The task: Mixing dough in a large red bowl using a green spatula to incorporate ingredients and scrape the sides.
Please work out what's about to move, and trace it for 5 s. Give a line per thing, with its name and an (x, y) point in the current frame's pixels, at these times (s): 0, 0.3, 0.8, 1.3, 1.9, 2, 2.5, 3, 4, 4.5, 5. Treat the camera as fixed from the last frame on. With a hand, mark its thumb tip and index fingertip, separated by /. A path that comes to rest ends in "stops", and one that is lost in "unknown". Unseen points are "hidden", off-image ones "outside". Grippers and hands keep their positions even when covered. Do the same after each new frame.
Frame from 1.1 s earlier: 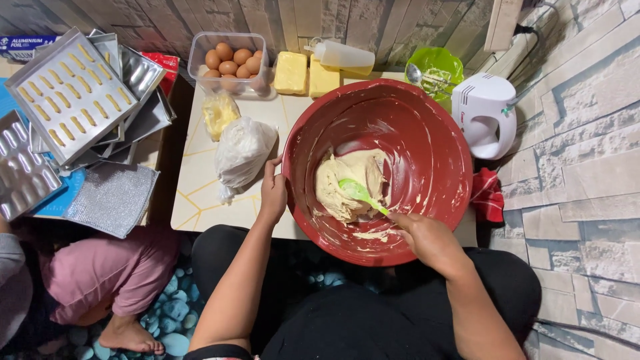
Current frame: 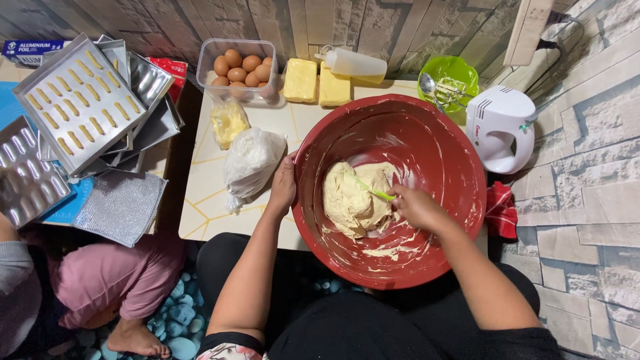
green spatula: (378, 194) (397, 195) (386, 233) (367, 205) (415, 191) (417, 190) (428, 205) (401, 218) (422, 192) (422, 224) (362, 200)
lump of pale dough: (357, 198) (358, 199) (358, 196) (355, 192) (362, 188) (362, 188) (366, 192) (361, 189) (363, 182) stops
right hand: (396, 203)/(386, 196) (430, 207)/(426, 201) (436, 260)/(410, 247) (382, 216)/(377, 207) (435, 196)/(428, 194) (441, 198)/(432, 194) (454, 226)/(452, 216) (418, 233)/(411, 224) (456, 213)/(448, 208) (441, 234)/(436, 222) (383, 213)/(376, 206)

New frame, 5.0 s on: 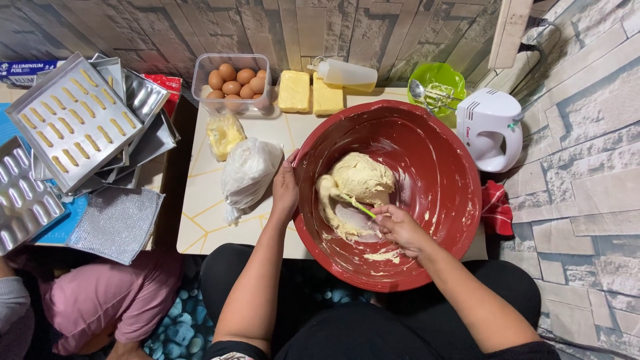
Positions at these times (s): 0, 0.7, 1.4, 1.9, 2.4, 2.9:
green spatula: (358, 206) (417, 200) (370, 236) (363, 197) (412, 204) (434, 208)
right hand: (380, 218)/(373, 211) (448, 224)/(437, 211) (385, 250)/(381, 248) (384, 210)/(376, 204) (443, 226)/(434, 215) (452, 228)/(451, 217)

